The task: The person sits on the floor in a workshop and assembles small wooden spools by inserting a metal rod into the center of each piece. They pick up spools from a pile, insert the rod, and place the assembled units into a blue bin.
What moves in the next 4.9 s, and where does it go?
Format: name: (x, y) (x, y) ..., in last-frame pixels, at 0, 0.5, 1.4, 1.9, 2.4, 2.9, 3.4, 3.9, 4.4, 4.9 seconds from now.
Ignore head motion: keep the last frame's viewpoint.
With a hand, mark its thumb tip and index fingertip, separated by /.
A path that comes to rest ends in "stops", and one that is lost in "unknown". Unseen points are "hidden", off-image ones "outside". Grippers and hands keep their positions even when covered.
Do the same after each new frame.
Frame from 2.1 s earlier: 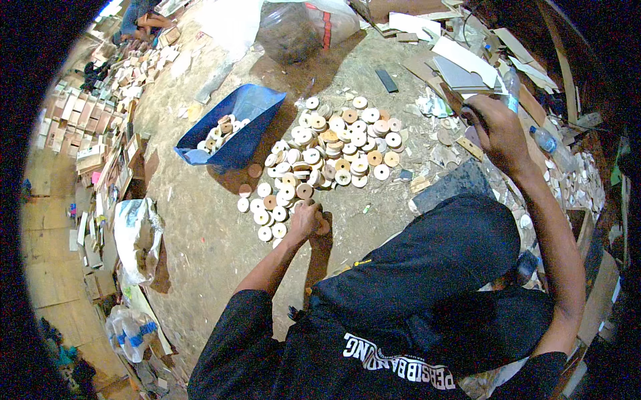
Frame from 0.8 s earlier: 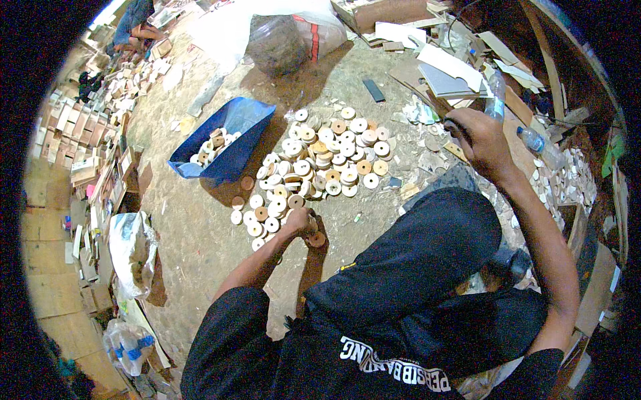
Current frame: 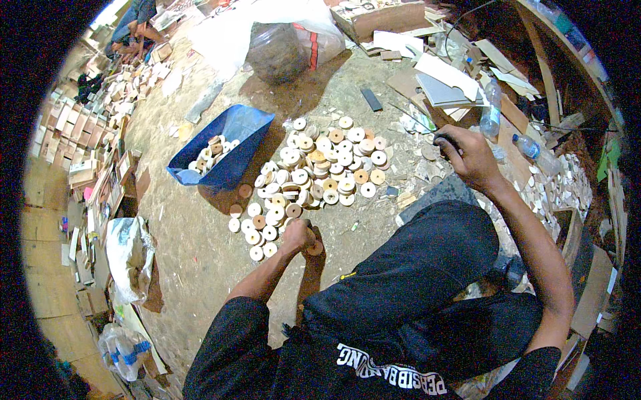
thin metal rod: (421, 125) (398, 163) (386, 165) (388, 155) (402, 155) (416, 148) (418, 137) (390, 118) (409, 124) (412, 122)
stack of wooden discs: (306, 232) (305, 192) (332, 151) (356, 146) (381, 146) (391, 143) (389, 126) hidden hidden hidden
stack of wooden discs: hidden hidden hidden hidden hidden hidden hidden hidden (316, 242) (270, 262)
left hand: (309, 235)/(306, 230) (312, 197)/(309, 183) (344, 164)/(342, 140) (367, 163)/(367, 136) (350, 105)/(375, 113) (361, 129)/(373, 117) (363, 107)/(360, 107) (364, 90)/(362, 90) (319, 250)/(319, 240) (277, 269)/(267, 259)
right hand: (442, 143)/(442, 140) (422, 170)/(409, 160) (412, 172)/(403, 166) (413, 167)/(402, 155) (411, 165)/(404, 155) (417, 155)/(410, 146) (425, 145)/(415, 135) (423, 145)/(424, 136) (426, 135)/(423, 114) (429, 136)/(422, 122)

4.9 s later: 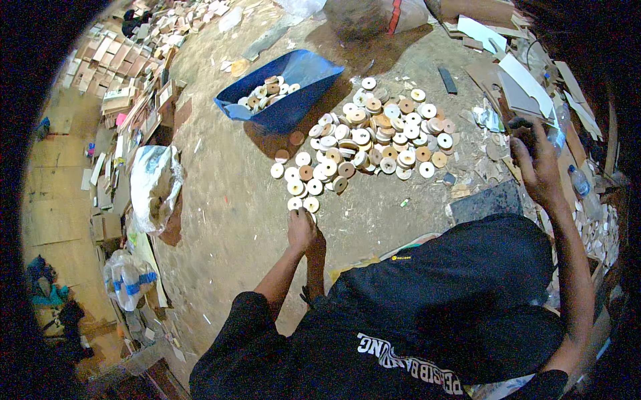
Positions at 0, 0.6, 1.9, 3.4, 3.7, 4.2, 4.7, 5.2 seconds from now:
thin metal rod: (503, 120) (503, 124) (494, 135) (465, 159) (463, 157) (461, 149) (466, 150) (472, 152)
stack of wooden discs: (306, 217) (303, 203) (297, 197) (364, 139) (403, 125) (410, 123) (424, 124) (458, 133)
left hand: (312, 225)/(304, 213) (314, 210)/(311, 196) (303, 204)/(295, 190) (367, 143)/(365, 120) (406, 134)/(408, 107) (424, 145)/(429, 114) (436, 149)/(442, 117) (467, 113)/(462, 103)
right hand: (515, 141)/(513, 124) (515, 140)/(513, 124) (515, 157)/(506, 138) (490, 171)/(478, 154) (486, 176)/(475, 163) (486, 171)/(477, 159) stops

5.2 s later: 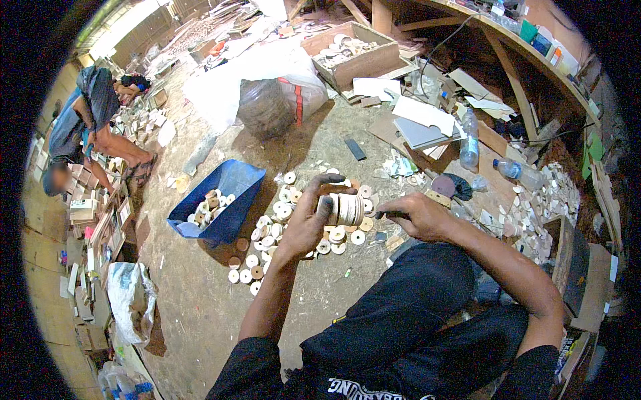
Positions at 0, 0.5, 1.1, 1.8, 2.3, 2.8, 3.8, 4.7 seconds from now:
thin metal rod: (373, 212) (372, 211) (389, 203) (375, 185) (378, 203) (380, 202) (387, 204) (390, 207)
stack of wooden discs: (343, 209) (344, 207) (363, 195) (387, 198) hidden hidden hidden hidden
stack of wooden discs: hidden hidden hidden hidden hidden (239, 271) (234, 265) (251, 277)
left hand: (339, 192)/(342, 181) (313, 173)/(339, 180) (341, 187)/(344, 172) (358, 192)/(357, 185) (285, 242)/(279, 240) (252, 275)/(247, 267) (241, 262)/(235, 264) (258, 280)/(252, 272)
right hand: (391, 220)/(379, 211) (392, 218)/(381, 210) (395, 209)/(387, 203) (409, 204)/(395, 191) (406, 208)/(389, 200) (407, 206)/(388, 197) (414, 209)/(400, 200) (417, 211)/(400, 201)

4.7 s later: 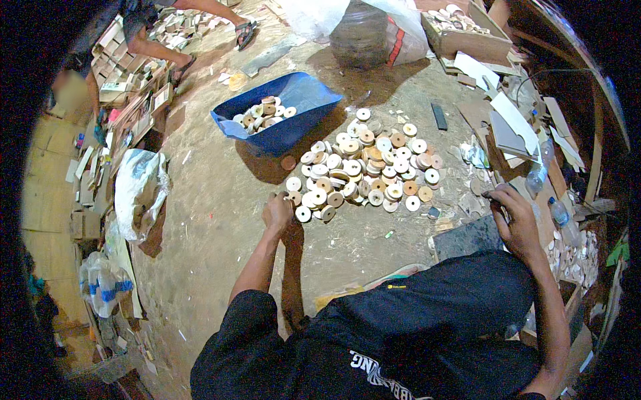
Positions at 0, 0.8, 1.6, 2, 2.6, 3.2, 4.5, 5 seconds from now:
thin metal rod: (477, 194) (475, 193) (475, 173) (472, 170) (470, 175) (470, 175) (478, 182) (497, 192)
stack of wooden discs: (283, 201) (293, 188) (437, 143) (447, 135) (452, 145) (449, 146) (467, 164) (489, 174)
left hand: (290, 206)/(286, 196) (295, 196)/(293, 189) (435, 141)/(436, 120) (447, 143)/(450, 120) (458, 166)/(466, 144) (460, 152)/(459, 140) (476, 172)/(473, 156) (472, 152)/(475, 140)
right hand: (498, 211)/(490, 194) (495, 210)/(490, 195) (493, 201)/(494, 183) (488, 198)/(484, 178) (485, 202)/(480, 180) (489, 204)/(483, 184) (486, 201)/(481, 184) (493, 199)/(488, 186)

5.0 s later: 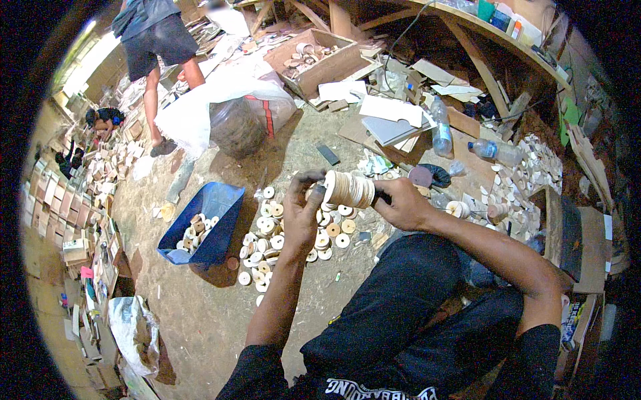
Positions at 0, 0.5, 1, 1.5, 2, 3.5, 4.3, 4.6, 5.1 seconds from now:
thin metal rod: (378, 193) (379, 188) (360, 176) (370, 184) (371, 190) (369, 201) (365, 205) (364, 206) (342, 219)
stack of wooden discs: (350, 189) (351, 184) hidden hidden hidden hidden hidden hidden (472, 213)
stack of wooden discs: hidden hidden hidden (245, 278) (235, 265) (276, 283) (257, 270) (256, 272) (301, 222)
left hand: (322, 185)/(322, 172) (325, 185)/(321, 180) (338, 181)/(331, 177) (251, 278)/(243, 271) (243, 266)/(231, 258) (289, 292)/(283, 281) (267, 278)/(260, 268) (266, 274)/(258, 265) (302, 228)/(299, 206)
right hand: (377, 201)/(367, 194) (387, 187)/(376, 171) (390, 199)/(381, 180) (389, 190)/(379, 181) (387, 192)/(377, 183) (390, 201)/(379, 195) (389, 206)/(375, 200) (391, 209)/(373, 201) (376, 219)/(359, 215)

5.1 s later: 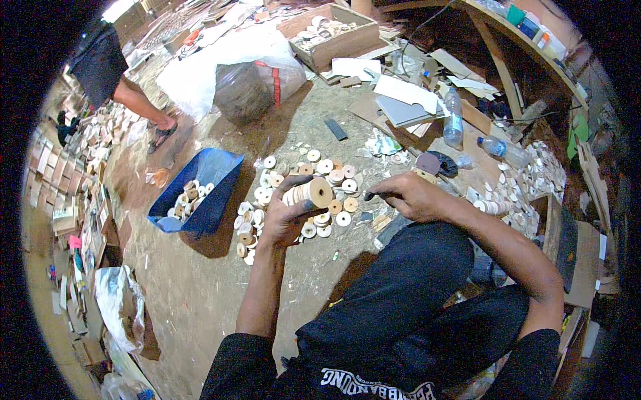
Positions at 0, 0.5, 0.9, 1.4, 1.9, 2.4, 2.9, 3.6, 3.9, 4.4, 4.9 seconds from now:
thin metal rod: (353, 196) (374, 191) (390, 184) (397, 181) (383, 161) (382, 175) stops
stack of wooden discs: (309, 195) (354, 197) (364, 180) (375, 175) hidden hidden hidden hidden hidden hidden hidden
stack of wooden discs: hidden hidden hidden hidden hidden (260, 220) (259, 218) (267, 228) (280, 259) (287, 269) (277, 271)
left hand: (311, 202)/(308, 178) (363, 213)/(365, 178) (337, 169)/(335, 155) (348, 168)/(349, 164) (360, 169)/(357, 162) (268, 235)/(267, 219) (269, 235)/(264, 218) (274, 232)/(261, 222) (285, 265)/(272, 250) (291, 274)/(288, 261) (283, 277)/(276, 263)
right hand: (388, 199)/(370, 194) (384, 203)/(374, 198) (389, 189)/(378, 183) (401, 170)/(393, 156) (402, 189)/(399, 157) (400, 182)/(397, 173) (396, 183)/(392, 173) stops

